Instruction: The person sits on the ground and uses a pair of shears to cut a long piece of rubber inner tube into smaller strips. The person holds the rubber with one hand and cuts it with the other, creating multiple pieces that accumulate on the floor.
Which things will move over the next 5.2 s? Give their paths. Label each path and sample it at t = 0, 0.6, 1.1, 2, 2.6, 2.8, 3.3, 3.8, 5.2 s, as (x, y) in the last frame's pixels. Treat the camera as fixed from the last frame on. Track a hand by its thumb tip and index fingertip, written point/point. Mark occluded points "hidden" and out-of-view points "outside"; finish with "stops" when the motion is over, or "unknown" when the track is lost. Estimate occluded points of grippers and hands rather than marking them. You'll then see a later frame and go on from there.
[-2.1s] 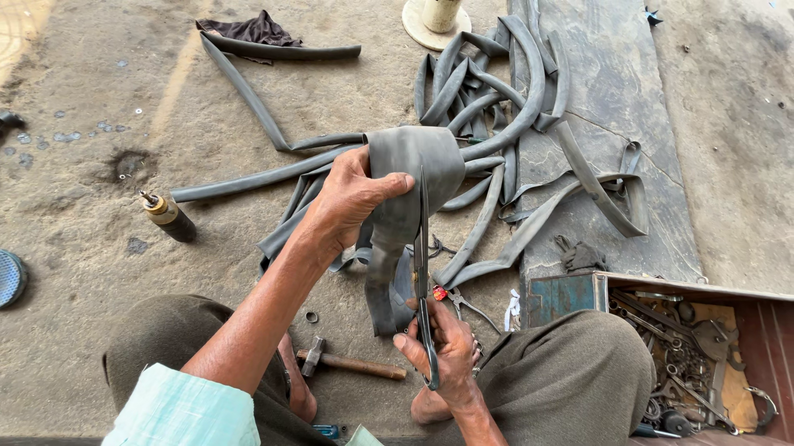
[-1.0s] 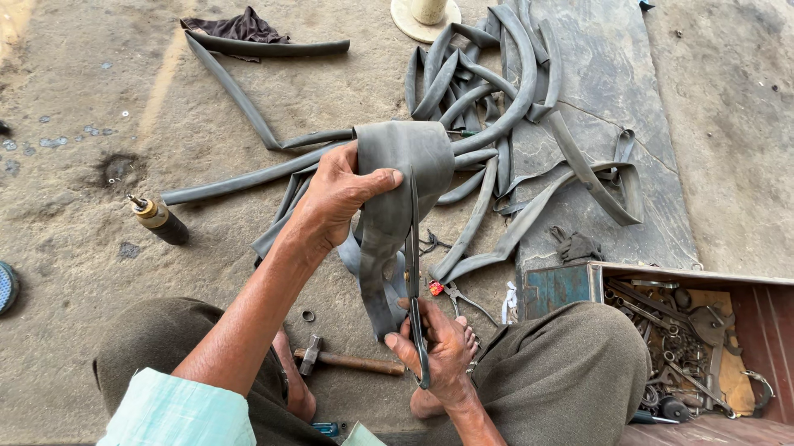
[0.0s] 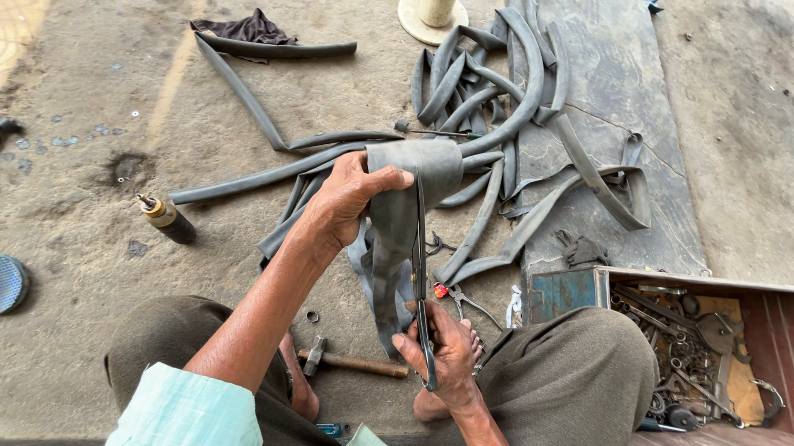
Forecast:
left hand: (407, 181)/(410, 167) (418, 201)/(421, 172) (408, 193)/(411, 174) (418, 198)/(420, 168) (410, 185)/(413, 165) (419, 198)/(422, 172) (418, 200)/(420, 175) (410, 189)/(414, 169) (415, 199)/(420, 171)

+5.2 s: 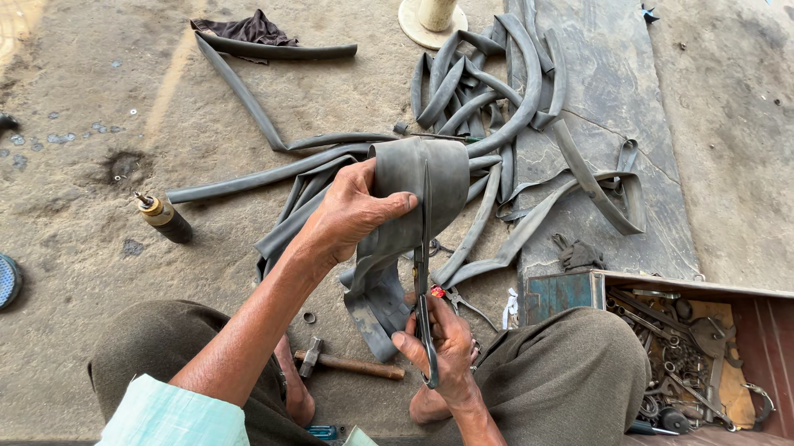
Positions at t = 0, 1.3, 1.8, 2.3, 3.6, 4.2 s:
large metal shears with black handles: (423, 275) (423, 277) (424, 280) (424, 279) (432, 274) (479, 252)
long gray rubber inner tube strip: (413, 193) (411, 202) (411, 202) (412, 204) (416, 222) (379, 201)
left hand: (414, 202)/(419, 174) (415, 197)/(416, 170) (416, 201)/(416, 171) (420, 215)/(421, 181) (427, 234)/(429, 202) (395, 184)/(396, 174)
right hand: (397, 337)/(407, 301) (400, 339)/(408, 303) (402, 337)/(410, 302) (398, 335)/(407, 301) (407, 328)/(414, 298) (444, 300)/(453, 278)

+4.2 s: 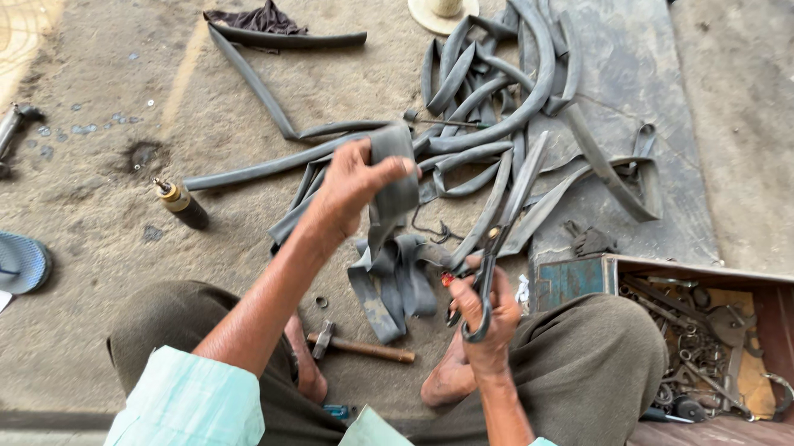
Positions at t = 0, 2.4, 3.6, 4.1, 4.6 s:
large metal shears with black handles: (494, 238) (456, 264) (431, 293) (424, 282) (415, 272)
long gray rubber inner tube strip: (393, 186) hidden (378, 250) (385, 255) (379, 258)
right hand: (457, 285)/(467, 263) (436, 272)/(439, 280) (417, 287)/(414, 293) (410, 280)/(408, 290) (399, 291)/(409, 292)

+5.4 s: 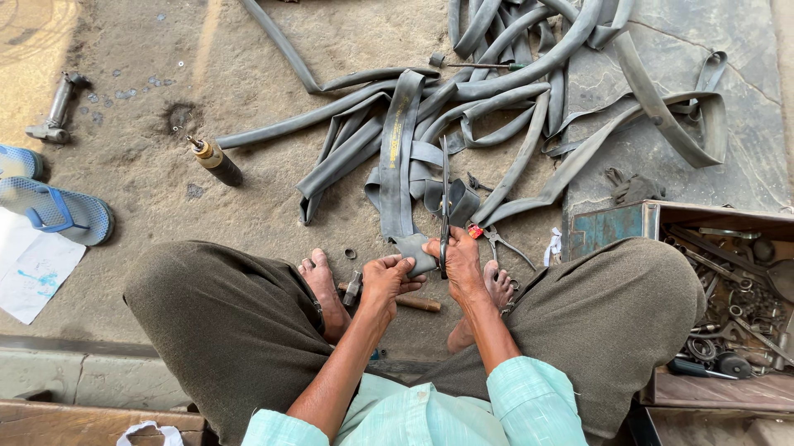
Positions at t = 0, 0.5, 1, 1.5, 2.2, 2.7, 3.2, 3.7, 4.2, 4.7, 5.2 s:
large metal shears with black handles: (445, 213) (446, 219) (456, 199) (461, 196) (571, 39) (522, 20) (483, 81) (436, 127) (448, 129) (452, 136) (450, 137)
long gray rubber inner tube strip: (402, 217) (403, 222) (407, 218) (417, 225) (482, 132) (457, 93) (440, 145) (426, 170) (428, 179) (433, 186) (435, 186)
left hand: (411, 257)/(415, 259) (412, 259)/(415, 260) (420, 252)/(418, 251) (420, 241)/(420, 234) (467, 150)/(472, 121) (452, 110)/(456, 83) (440, 159)/(445, 155) (428, 185)/(428, 195) (421, 174)/(424, 182) (427, 185)/(434, 189) (430, 182)/(434, 185)
right hand: (428, 245)/(434, 231) (430, 250)/(435, 238) (436, 238)/(446, 218) (445, 243)/(451, 219) (504, 153)/(534, 101) (480, 108)/(502, 71) (458, 130)/(474, 110) (432, 172)/(439, 150) (438, 170)/(447, 154) (442, 178)/(451, 160) (439, 177)/(449, 158)

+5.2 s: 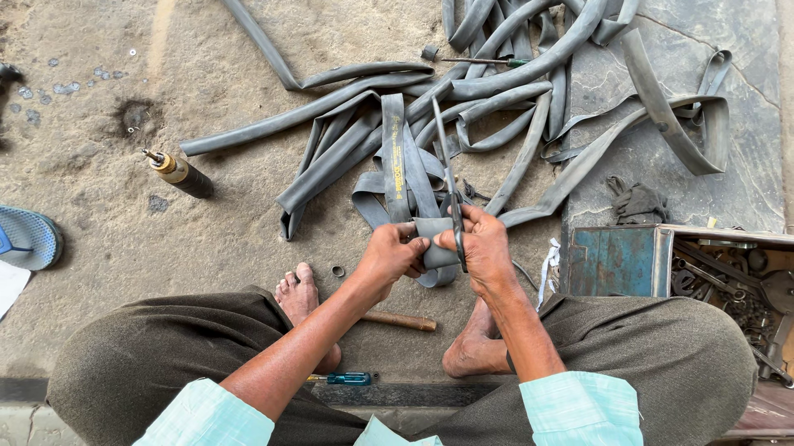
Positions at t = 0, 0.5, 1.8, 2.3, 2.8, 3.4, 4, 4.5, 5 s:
large metal shears with black handles: (452, 188) (472, 164) (513, 162) (454, 239) (455, 226) (450, 224) (449, 222) (447, 223) (525, 156)
long gray rubber inner tube strip: (434, 242) (443, 223) (445, 169) (429, 94) (444, 110) (435, 111) (431, 111) (429, 110) (441, 138)
left hand: (429, 239)/(431, 237) (435, 233)/(429, 242) (440, 185)/(436, 152) (417, 119)/(402, 67) (432, 132)/(426, 90) (427, 143)/(416, 89) (418, 134)/(417, 100) (416, 136)/(418, 99) (429, 164)/(432, 128)
right hand: (440, 237)/(448, 207) (449, 221)/(464, 187) (491, 218)/(483, 191) (442, 324)/(436, 261) (435, 310)/(441, 257) (433, 304)/(444, 255) (431, 302)/(441, 256) (432, 307)/(437, 257) (488, 233)/(488, 196)

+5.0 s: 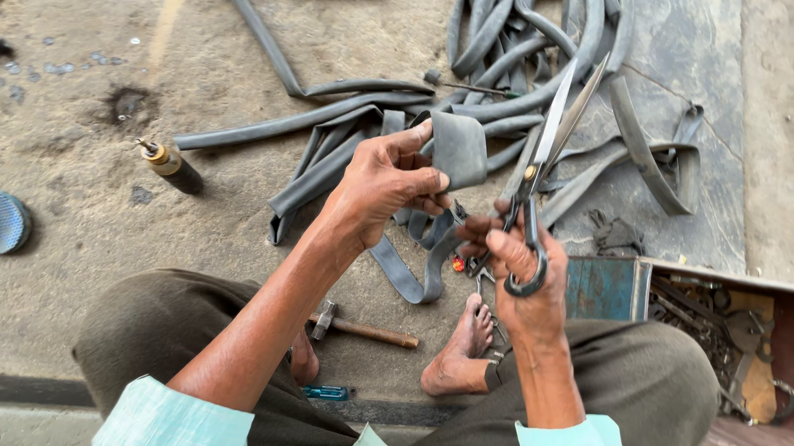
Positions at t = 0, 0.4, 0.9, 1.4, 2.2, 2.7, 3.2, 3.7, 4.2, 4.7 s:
large metal shears with black handles: (535, 173) (543, 163) (540, 161) (513, 160) (525, 156) (528, 156) (531, 156) (457, 236) (446, 235) (448, 230)
long gray rubber inner tube strip: (458, 150) (472, 194) (474, 198) (473, 192) (469, 185) (469, 186) (472, 179) (429, 109) (439, 118) (441, 125)
left hand: (446, 172)/(448, 141) (459, 216)/(461, 176) (465, 223)/(459, 173) (461, 222)/(455, 170) (458, 224)/(442, 161) (456, 224)/(445, 160) (455, 216)/(444, 152) (426, 153)/(400, 84) (432, 162)/(409, 92) (434, 164)/(413, 99)
right hand: (497, 241)/(495, 208) (503, 228)/(510, 198) (497, 231)/(513, 192) (484, 226)/(487, 195) (498, 227)/(501, 192) (497, 228)/(507, 191) (498, 232)/(505, 194) (445, 317)/(437, 256) (435, 316)/(437, 260) (435, 311)/(441, 257)

